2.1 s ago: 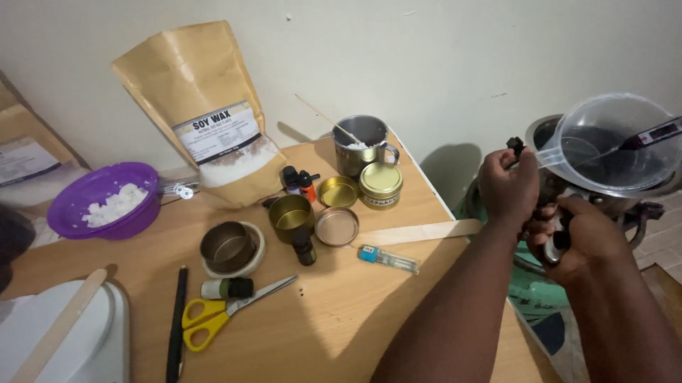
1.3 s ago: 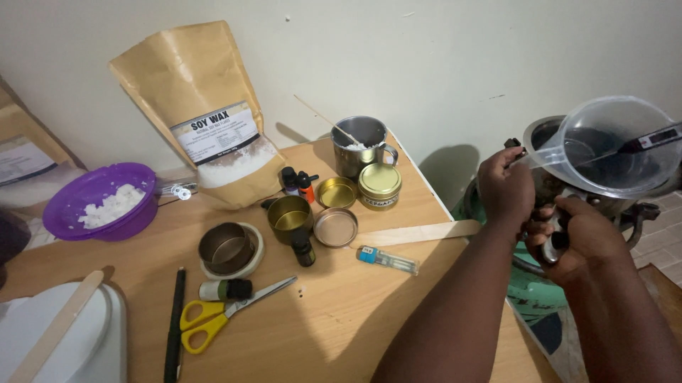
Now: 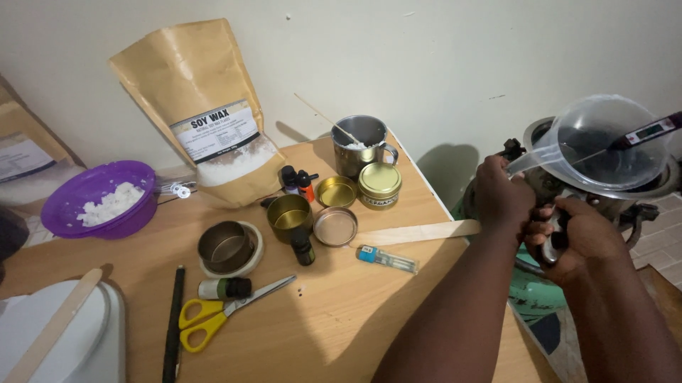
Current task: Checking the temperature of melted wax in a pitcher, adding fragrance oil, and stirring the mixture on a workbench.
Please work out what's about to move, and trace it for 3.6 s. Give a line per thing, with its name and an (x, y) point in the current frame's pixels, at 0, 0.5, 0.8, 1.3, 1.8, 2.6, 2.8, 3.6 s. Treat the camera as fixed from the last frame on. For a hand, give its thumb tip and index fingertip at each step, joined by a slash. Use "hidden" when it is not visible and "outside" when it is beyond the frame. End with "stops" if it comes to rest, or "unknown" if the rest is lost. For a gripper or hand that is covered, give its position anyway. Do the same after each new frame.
digital probe thermometer: (641, 134) (642, 136) (644, 138) (646, 126) (648, 128) (647, 134) (647, 133) (604, 182)
left hand: (516, 176)/(508, 164) (516, 179)/(516, 169) (520, 179)/(517, 172) (524, 183)/(524, 188) (526, 184)/(523, 188) (518, 186)/(523, 187) (523, 184)/(519, 174) (521, 186)/(524, 185)

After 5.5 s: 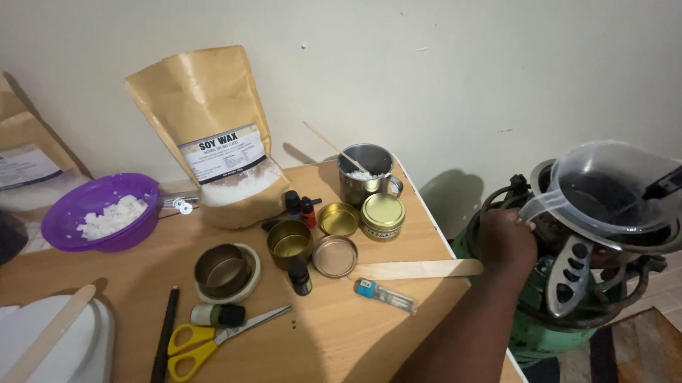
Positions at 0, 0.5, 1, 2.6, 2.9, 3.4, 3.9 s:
clear plastic measuring pitcher: (612, 188) (609, 192) (619, 198) (625, 193) (617, 189) stops
digital probe thermometer: (661, 187) (656, 186) (652, 184) (667, 181) (657, 176) stops

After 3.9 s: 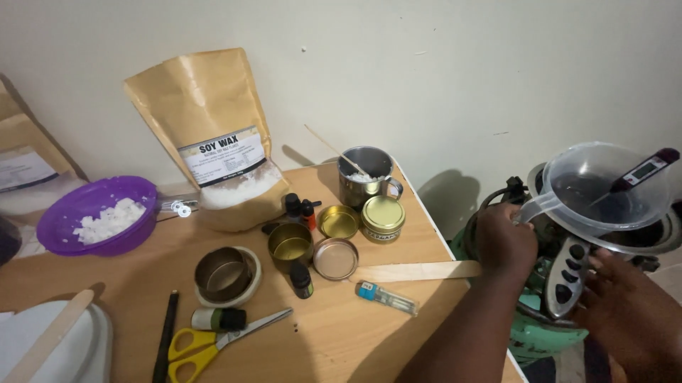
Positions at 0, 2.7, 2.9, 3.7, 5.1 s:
clear plastic measuring pitcher: (605, 187) outside outside outside outside
digital probe thermometer: (640, 173) outside outside (286, 377) outside
left hand: (524, 224)/(523, 211) outside outside outside outside

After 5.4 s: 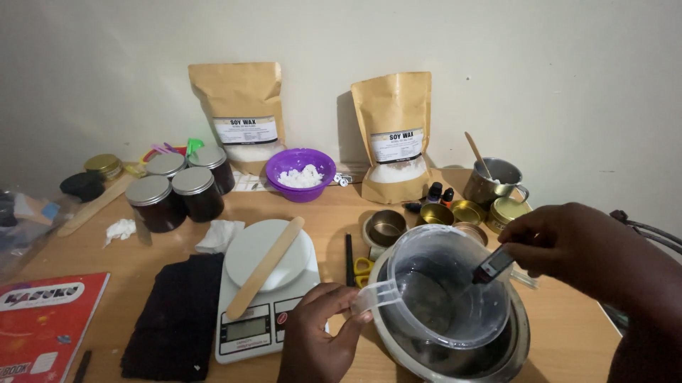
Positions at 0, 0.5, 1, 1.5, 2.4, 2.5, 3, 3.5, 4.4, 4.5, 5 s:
left hand: (366, 314)/(363, 295) (371, 316)/(365, 298) (376, 318)/(368, 297) (374, 316)/(370, 291) (371, 319)/(369, 296) (372, 319)/(369, 298) (377, 324)/(371, 304) stops
right hand: (507, 252)/(503, 263) (504, 248)/(493, 252) (502, 254)/(490, 258) (504, 249)/(495, 252) (512, 262)/(504, 255) (513, 260)/(504, 254) (513, 258)/(502, 253) (512, 257)/(501, 257) stops

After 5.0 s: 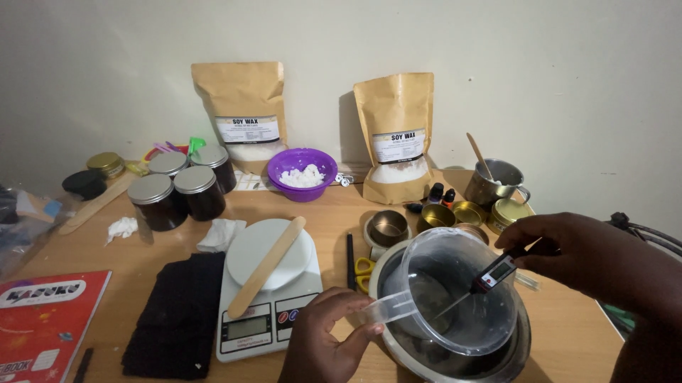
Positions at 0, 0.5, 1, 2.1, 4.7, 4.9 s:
digital probe thermometer: (492, 274) (492, 275) (492, 276) (489, 275) (496, 291) (497, 292)
right hand: (509, 259)/(500, 258) (513, 259)/(499, 258) (513, 261)/(502, 257) (511, 261)/(500, 259) (644, 381)/(654, 374) (568, 373)/(583, 368)

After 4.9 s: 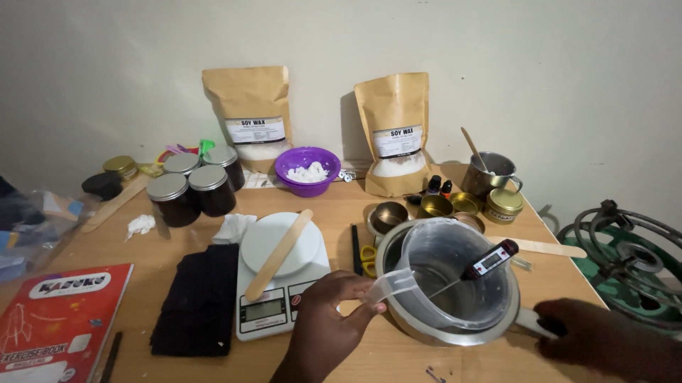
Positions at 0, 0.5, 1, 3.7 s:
clear plastic measuring pitcher: (451, 273) (449, 270) (454, 273) outside
digital probe thermometer: (486, 262) (480, 257) (487, 270) outside
left hand: (385, 303)/(376, 286) (384, 306)/(374, 286) (377, 295)/(377, 276) (636, 188)/(637, 186)
right hand: (558, 343)/(571, 338) (551, 314)/(562, 312) (556, 312)/(563, 314) unknown

